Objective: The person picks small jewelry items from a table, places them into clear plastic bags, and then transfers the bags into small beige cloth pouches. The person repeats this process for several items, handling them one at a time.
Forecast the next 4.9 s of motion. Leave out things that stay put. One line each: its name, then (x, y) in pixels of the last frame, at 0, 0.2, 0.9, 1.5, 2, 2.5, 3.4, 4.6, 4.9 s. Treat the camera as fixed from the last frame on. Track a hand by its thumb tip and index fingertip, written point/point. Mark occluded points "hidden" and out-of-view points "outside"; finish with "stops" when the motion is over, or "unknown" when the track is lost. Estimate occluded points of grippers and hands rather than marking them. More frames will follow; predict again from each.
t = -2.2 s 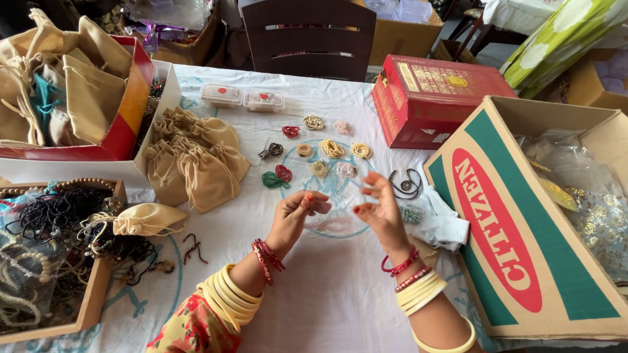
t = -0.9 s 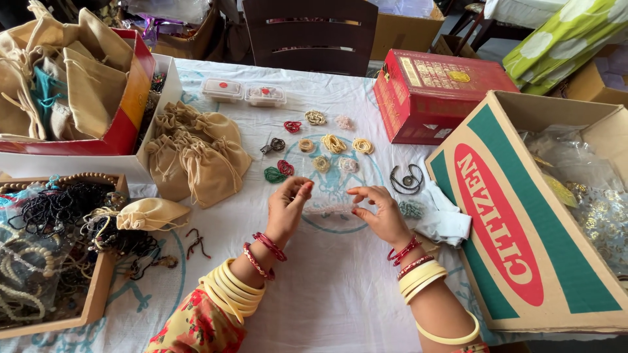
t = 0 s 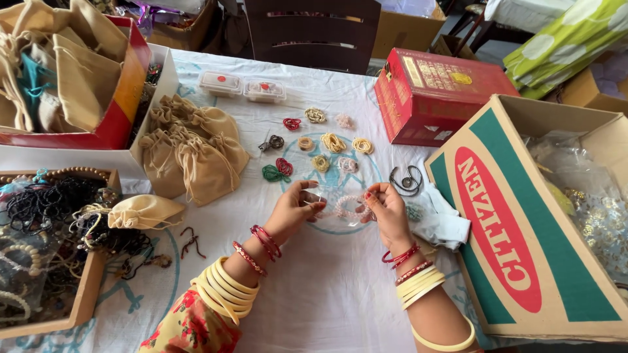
clear plastic bag with pink beads: (341, 206) (330, 196) (338, 169) (333, 207) (339, 207) (336, 205) (331, 198) (339, 199) (333, 201)
left hand: (320, 204)/(317, 185) (302, 183)/(299, 172) (319, 175)/(314, 156) (325, 194)/(325, 192) (333, 209)/(333, 192) (325, 203)/(321, 197) (325, 191)/(319, 191) (331, 205)/(329, 180) (314, 189)/(315, 188)
right hand: (367, 196)/(368, 190) (356, 207)/(354, 192) (335, 215)/(335, 200) (337, 212)/(335, 199) (344, 207)/(343, 202) (350, 201)/(349, 199) (346, 202)/(346, 201) (353, 195)/(343, 192) (342, 208)/(342, 184)

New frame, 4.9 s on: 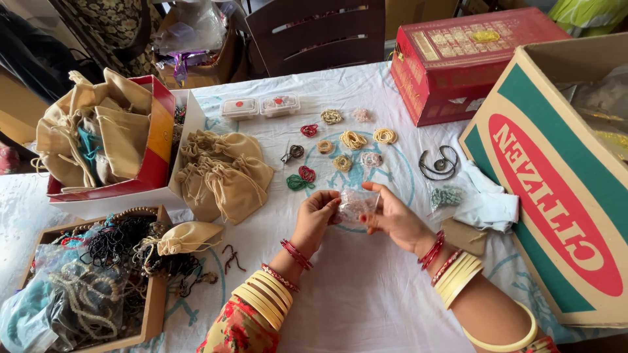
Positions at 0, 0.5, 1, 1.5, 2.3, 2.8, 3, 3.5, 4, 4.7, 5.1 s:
clear plastic bag with pink beads: (357, 206) (355, 203) (352, 192) (359, 194) (426, 153) (451, 147) (448, 148) (399, 178) (383, 225) (378, 212) (376, 238)
small beige drawstring pouch: (463, 237) (463, 237) (463, 237) (463, 237) (463, 237) (436, 232) (428, 230) (342, 222) (339, 215) (340, 214) (347, 228)
left hand: (337, 198)/(339, 196) (342, 197)/(342, 194) (346, 201)/(337, 198) (356, 208)/(347, 204) (370, 241)/(369, 232) (413, 247)/(420, 232) (400, 236)/(408, 228) (336, 219)/(335, 209) (356, 230)/(348, 225) (352, 216)/(349, 218) (358, 221)/(352, 220)
right hand: (364, 212)/(362, 187) (360, 215)/(361, 187) (369, 204)/(362, 194) (369, 205)/(368, 198) (428, 163)/(431, 159) (461, 152)/(466, 145) (462, 149)/(467, 142) (410, 166)/(409, 165) (381, 214)/(380, 210) (380, 203)/(380, 197) (371, 224)/(369, 224)

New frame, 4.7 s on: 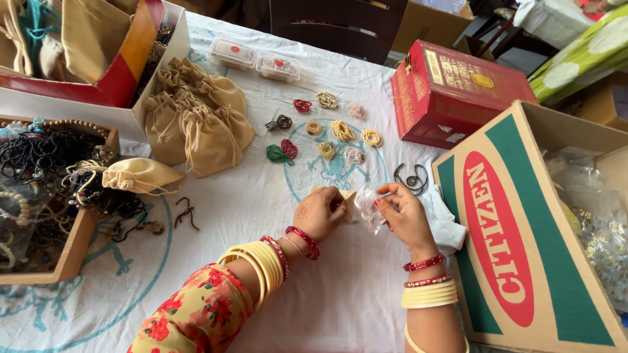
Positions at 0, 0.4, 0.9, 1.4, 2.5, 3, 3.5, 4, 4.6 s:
clear plastic bag with pink beads: (370, 209) (360, 233) (354, 220) (360, 217) (352, 201) hidden hidden hidden hidden
small beige drawstring pouch: (339, 200) (341, 215) (320, 201) (341, 222) (351, 208) (344, 212) (345, 194) (342, 191) (293, 159)
left hand: (345, 205)/(340, 206) (350, 212)/(343, 209) (349, 216)/(344, 210) (350, 234)/(343, 189) (354, 222)/(360, 195) (350, 202)/(353, 173) (333, 176)/(345, 178) (317, 167)/(323, 168) (299, 176)/(285, 148)
right hand: (376, 201)/(376, 195) (360, 218)/(357, 218) (359, 218)/(353, 210) (358, 215)/(365, 199) (374, 211)/(374, 195) (348, 217)/(357, 182) (359, 196)/(360, 195) (377, 199)/(376, 198) (379, 194)/(375, 185)

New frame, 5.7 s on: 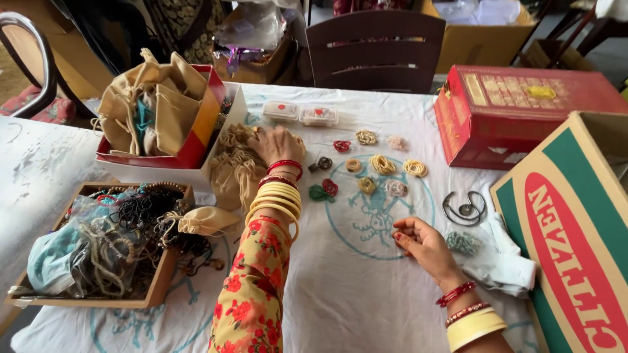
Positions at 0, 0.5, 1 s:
small beige drawstring pouch: (292, 149) (279, 150) (279, 150)
filled beige drawstring pouch: (207, 221) (207, 221) (224, 207)
left hand: (294, 141)/(287, 144) (221, 167)/(217, 146) (214, 197)/(215, 192)
right hand: (398, 235)/(394, 227) (400, 233)/(397, 225) (402, 222)/(398, 215)

